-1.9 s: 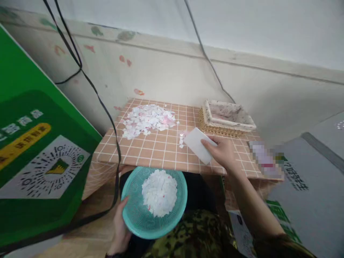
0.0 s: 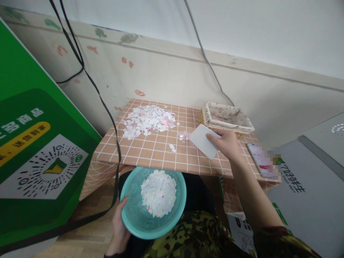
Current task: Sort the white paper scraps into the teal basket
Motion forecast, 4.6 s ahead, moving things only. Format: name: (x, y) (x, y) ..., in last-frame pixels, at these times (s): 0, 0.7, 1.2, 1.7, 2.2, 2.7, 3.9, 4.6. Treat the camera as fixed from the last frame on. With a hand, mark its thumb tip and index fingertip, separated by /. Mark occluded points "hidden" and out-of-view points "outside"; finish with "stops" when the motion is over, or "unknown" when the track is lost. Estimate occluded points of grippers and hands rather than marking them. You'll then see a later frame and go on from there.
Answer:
white plastic scraper card: (205, 141) (197, 141) (198, 140) (195, 141) (192, 143) (199, 150) (188, 147) (172, 152)
right hand: (209, 134)/(209, 135) (201, 135)/(201, 136) (202, 134)/(201, 135) (200, 134)/(200, 138) (196, 137)/(195, 139) (206, 147)/(204, 148) (194, 144)/(192, 143) (183, 158)/(178, 154)

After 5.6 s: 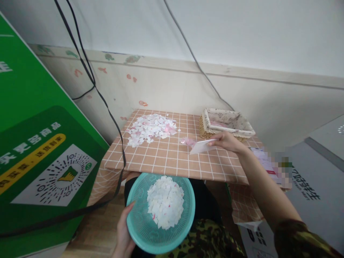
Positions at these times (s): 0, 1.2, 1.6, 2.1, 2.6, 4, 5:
white plastic scraper card: (202, 146) (181, 132) (184, 134) (177, 129) (179, 130) (179, 132) (181, 133)
right hand: (209, 144)/(208, 145) (188, 132)/(186, 132) (189, 133)/(186, 133) (182, 128)/(181, 128) (183, 127)/(182, 127) (184, 128)/(183, 129) (186, 130)/(185, 130)

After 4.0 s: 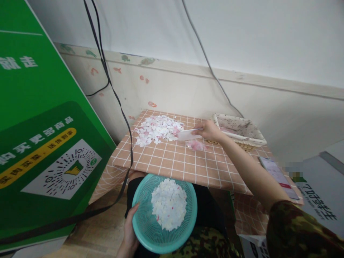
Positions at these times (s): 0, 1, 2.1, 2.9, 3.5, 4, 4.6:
white plastic scraper card: (189, 135) (190, 136) (186, 143) (197, 143) (187, 138) stops
right hand: (194, 132)/(192, 132) (196, 133)/(194, 133) (190, 140)/(190, 141) (201, 139)/(199, 138) (192, 136)/(189, 134) (190, 136)/(188, 136) (191, 133)/(189, 133)

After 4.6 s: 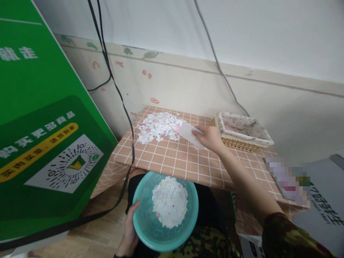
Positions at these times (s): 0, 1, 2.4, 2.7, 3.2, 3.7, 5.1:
small clump of white paper scraps: hidden (172, 137) (169, 145) stops
right hand: (194, 131)/(192, 131) (191, 134)/(188, 136) (191, 135)/(189, 136) (193, 137)/(188, 136) (190, 136)/(187, 137) (194, 137)/(191, 138) (193, 140)/(190, 136)

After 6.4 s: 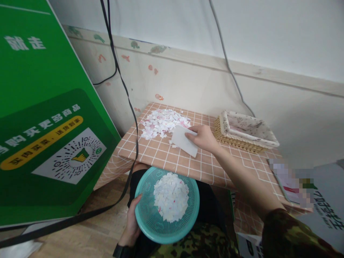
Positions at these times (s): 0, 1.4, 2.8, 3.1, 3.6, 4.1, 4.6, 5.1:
teal plastic basket: (167, 204) (167, 204) (167, 205) (167, 205) (167, 205) (167, 205) (154, 199) (151, 198)
white plastic scraper card: (184, 140) (195, 135) (196, 137) (193, 142) (193, 160) (193, 151) (180, 146) (171, 149)
small clump of white paper scraps: (173, 143) (173, 143) (173, 143) (173, 143) (173, 143) (173, 143) (166, 148) (159, 155)
left hand: (143, 196)/(147, 195) (142, 196)/(146, 195) (144, 196)/(147, 195) (144, 196)/(147, 195) (143, 197)/(147, 195) (143, 197)/(147, 194) (129, 193)/(131, 190) (126, 187)/(129, 183)
right hand: (188, 134)/(187, 136) (199, 130)/(198, 132) (201, 132)/(198, 131) (198, 137)/(196, 139) (199, 155)/(197, 155) (199, 147)/(198, 148) (186, 142)/(184, 142) (177, 144)/(174, 146)

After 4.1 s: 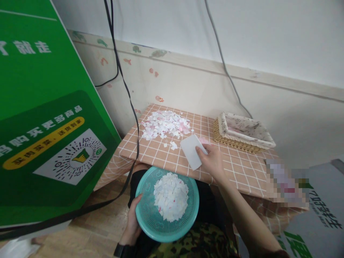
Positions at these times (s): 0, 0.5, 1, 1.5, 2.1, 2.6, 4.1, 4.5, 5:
teal plastic basket: (167, 204) (154, 198) (152, 197) (153, 197) (154, 196) (153, 197) (167, 201) stops
white plastic scraper card: (193, 151) (180, 146) (171, 149) (160, 159) (163, 157) (156, 173) (182, 137) (180, 134) (176, 133)
small clump of white paper scraps: (174, 145) (168, 148) (161, 153) (161, 156) (161, 160) hidden hidden hidden hidden
left hand: (144, 196)/(147, 194) (130, 192)/(132, 189) (127, 186)/(130, 182) (129, 187)/(131, 185) (128, 186)/(131, 183) (127, 186)/(130, 183) (144, 193)/(147, 191) stops
right hand: (198, 147)/(197, 148) (186, 142)/(183, 143) (177, 144)/(174, 146) (173, 168)/(165, 162) (174, 163)/(168, 157) (171, 177)/(163, 171) (189, 137)/(188, 135) (186, 134)/(186, 133) (182, 133)/(181, 132)

